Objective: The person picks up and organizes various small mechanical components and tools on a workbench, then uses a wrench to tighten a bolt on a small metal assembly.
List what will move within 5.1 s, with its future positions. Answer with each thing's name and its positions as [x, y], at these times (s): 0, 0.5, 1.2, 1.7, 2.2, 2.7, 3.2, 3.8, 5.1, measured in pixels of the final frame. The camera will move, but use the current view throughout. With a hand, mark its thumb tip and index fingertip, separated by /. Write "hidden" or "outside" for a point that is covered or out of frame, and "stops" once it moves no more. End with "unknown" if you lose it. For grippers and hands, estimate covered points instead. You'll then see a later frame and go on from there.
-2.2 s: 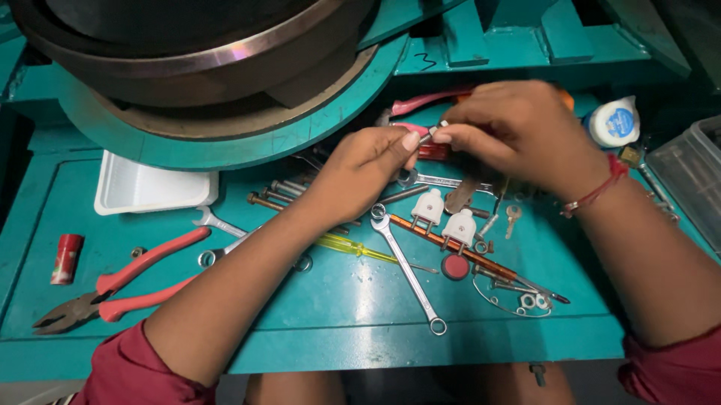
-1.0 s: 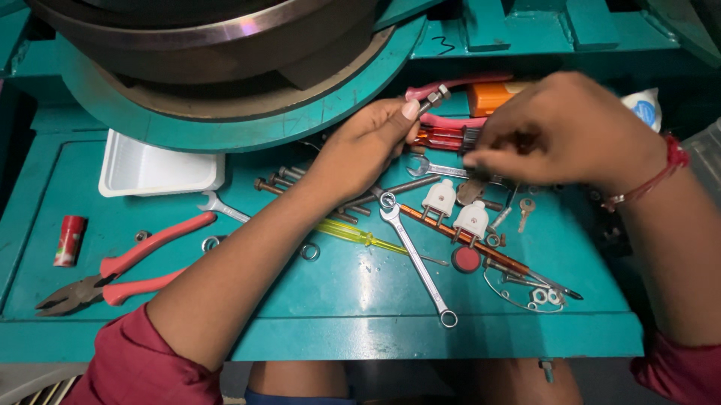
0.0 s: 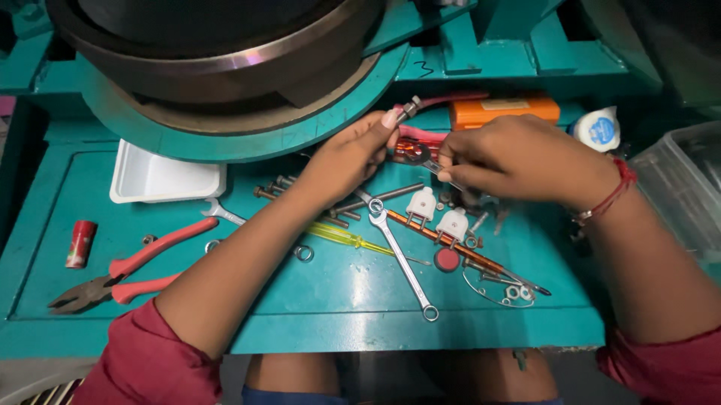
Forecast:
short double open-end wrench: [437, 169] [473, 140] [475, 131] [482, 122] [448, 110] [431, 120] [434, 123] stops
left hand: [390, 116]/[391, 148] [395, 115]/[395, 147] [398, 116]/[398, 150] [398, 114]/[398, 148] [389, 108]/[392, 141] [383, 105]/[389, 137] [394, 113]/[413, 136] [393, 113]/[408, 138] [401, 121]/[404, 159]
right hand: [444, 176]/[450, 174] [478, 131]/[474, 131] [479, 110]/[471, 110] [480, 102]/[477, 106] [452, 126]/[447, 118] [443, 133]/[431, 132] [442, 132]/[429, 129] [440, 128]/[434, 125] [443, 132]/[446, 139]

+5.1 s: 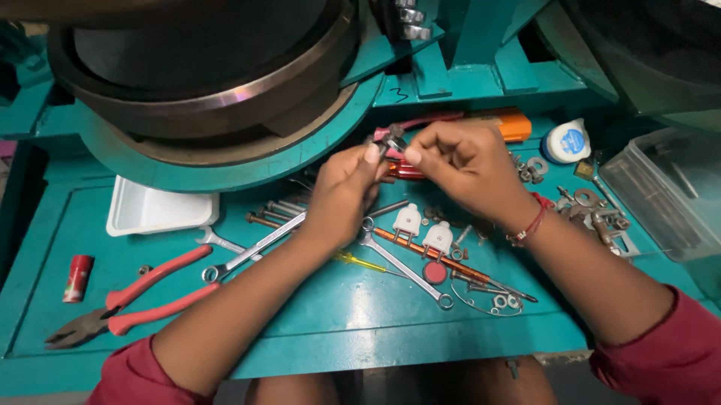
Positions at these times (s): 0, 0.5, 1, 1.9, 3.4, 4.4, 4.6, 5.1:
dark hex bolt with nut: [384, 146] [447, 236] [457, 245] [367, 154] [371, 145] [380, 150] [382, 155] [417, 194]
short double open-end wrench: [403, 147] [455, 202] [470, 182] [405, 147] [413, 160] [421, 169] [422, 172] [446, 188]
left hand: [373, 149]/[378, 182] [436, 236]/[426, 269] [436, 240]/[439, 284] [378, 163]/[378, 160] [370, 154]/[378, 167] [376, 157]/[386, 169] [375, 156]/[385, 183] [406, 204]/[402, 231]
right hand: [411, 157]/[415, 163] [443, 163]/[450, 190] [468, 130]/[477, 155] [414, 158]/[409, 146] [410, 165]/[406, 149] [410, 174]/[404, 159] [411, 176]/[405, 163] [416, 185]/[424, 175]

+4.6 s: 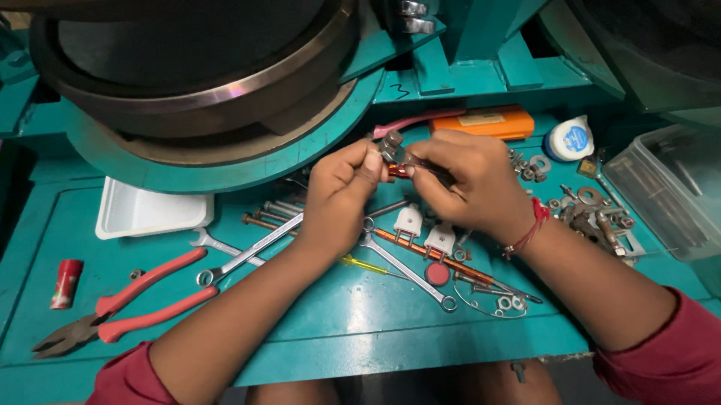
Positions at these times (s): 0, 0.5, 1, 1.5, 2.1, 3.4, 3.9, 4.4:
dark hex bolt with nut: [386, 150] [423, 190] [446, 222] [420, 185] [434, 208] [432, 210] [397, 172] [374, 151]
short double open-end wrench: [428, 166] [452, 183] [460, 199] [439, 187] [450, 195] [447, 192] [433, 157] [424, 158]
left hand: [379, 150]/[389, 178] [411, 201]/[407, 228] [429, 222]/[414, 260] [403, 185]/[416, 212] [423, 211]/[425, 241] [418, 214]/[433, 253] [392, 178]/[404, 198] [381, 162]/[381, 162]
right hand: [416, 171]/[411, 158] [421, 180]/[430, 170] [415, 185]/[426, 179] [427, 191]/[436, 181] [405, 180]/[420, 176] [395, 191]/[423, 177] [423, 161]/[422, 151] [411, 172]/[407, 156]

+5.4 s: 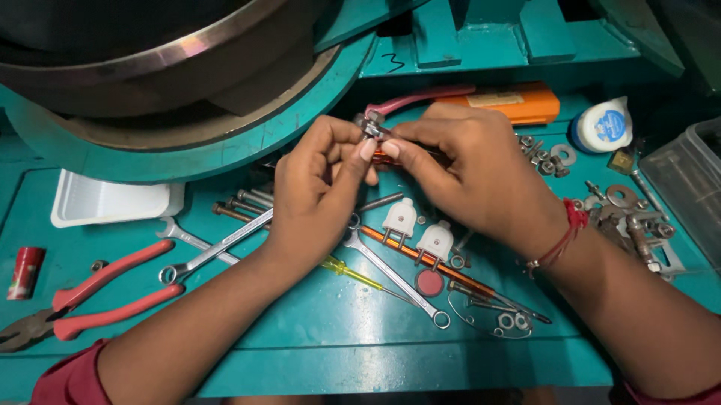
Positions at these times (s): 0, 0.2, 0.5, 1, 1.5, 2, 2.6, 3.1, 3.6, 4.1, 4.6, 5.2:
dark hex bolt with nut: [370, 130] [369, 129] [364, 137] [379, 137] [386, 130] [383, 123] [383, 125] [384, 129] [396, 177] [449, 234] [381, 152] [364, 134]
short double open-end wrench: [411, 144] [411, 142] [385, 146] [412, 141] [432, 141] [433, 133] [433, 134] [428, 140] [438, 172] [465, 188] [472, 146] [448, 125]
left hand: [371, 147]/[369, 148] [364, 146]/[377, 148] [348, 139]/[368, 172] [366, 155]/[387, 164] [376, 151]/[397, 137] [374, 143]/[387, 141] [382, 149]/[390, 138] [374, 149]/[388, 142] [387, 186]/[384, 220] [433, 250]/[436, 286] [368, 158]/[386, 194] [359, 142]/[379, 175]
right hand: [393, 151]/[391, 136] [389, 152]/[390, 135] [389, 157]/[389, 155] [396, 155]/[394, 150] [396, 158]/[399, 147] [404, 144]/[401, 131] [404, 147]/[400, 134] [395, 148]/[394, 133] [479, 114]/[419, 170] [500, 131]/[438, 181] [466, 89]/[444, 142] [454, 82]/[423, 134]

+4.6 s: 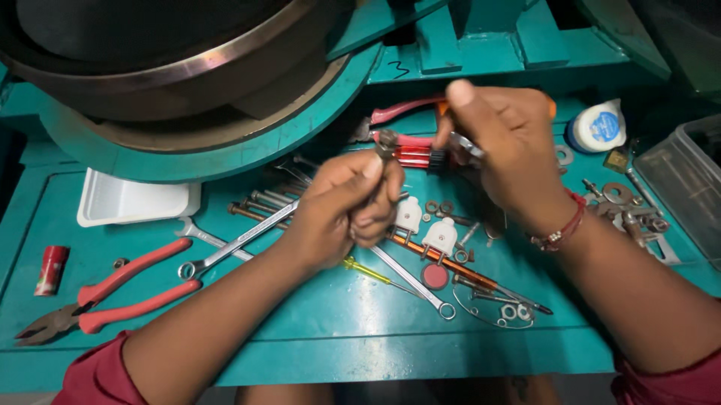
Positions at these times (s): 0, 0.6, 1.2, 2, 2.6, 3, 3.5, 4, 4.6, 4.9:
dark hex bolt with nut: [383, 154] [366, 137] [366, 137] [363, 136] [371, 136] [369, 140] [380, 145] [374, 144] [367, 158] [370, 160]
short double open-end wrench: [471, 147] [447, 127] [440, 128] [437, 130] [435, 141] [421, 152] [410, 155] [396, 152] [398, 158] [399, 160]
left hand: [370, 160]/[388, 196] [361, 145]/[381, 177] [361, 143]/[381, 174] [358, 141]/[378, 173] [367, 152]/[387, 178] [364, 156]/[393, 160] [375, 162]/[381, 146] [368, 157]/[387, 109] [393, 181]/[390, 122] [397, 180]/[397, 124]
right hand: [463, 92]/[444, 144] [452, 87]/[423, 136] [448, 92]/[423, 140] [438, 107]/[422, 144] [432, 120]/[414, 146] [409, 158]/[403, 136] [412, 167]/[397, 141] [399, 164]/[384, 144] [395, 174]/[382, 149] [397, 176]/[387, 150]

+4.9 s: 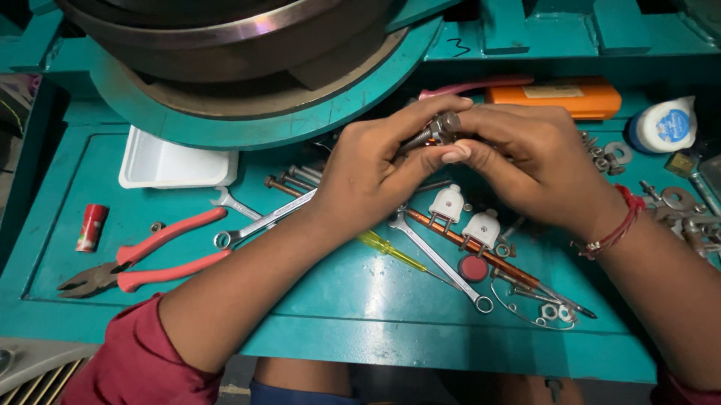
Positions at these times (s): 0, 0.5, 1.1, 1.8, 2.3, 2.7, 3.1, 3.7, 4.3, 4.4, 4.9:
dark hex bolt with nut: [430, 134] [437, 133] [430, 130] [406, 123] [406, 109] [400, 95] [402, 92] [404, 91] [406, 107] [407, 107] [401, 108]
short double open-end wrench: [460, 137] [469, 156] [468, 155] [455, 145] [446, 135] [437, 130] [433, 125] [437, 128] [447, 147] [448, 146] [443, 134]
long silver double ring spanner: [287, 209] [287, 209] [287, 209] [287, 209] hidden hidden hidden hidden [309, 194] [321, 212] [430, 192]
smaller silver double ring spanner: hidden hidden hidden [374, 194] [370, 189] [373, 187] [409, 186] stops
left hand: [458, 157]/[464, 97] [466, 159]/[472, 98] [451, 159]/[457, 114] [429, 144]/[443, 112] [426, 126]/[445, 88] [414, 110]/[430, 77] [417, 110]/[433, 79] [414, 112]/[431, 83] [418, 129]/[430, 108] [419, 128]/[427, 107] [417, 129]/[432, 102]
right hand: [456, 154]/[446, 126] [524, 83]/[500, 99] [490, 183]/[496, 184] [419, 224]/[425, 208] [399, 230]/[385, 210] [405, 232]/[406, 212] [449, 234]/[436, 186] [440, 230]/[438, 194] [355, 230]/[327, 180] [360, 222]/[333, 185] [466, 187]/[464, 155]

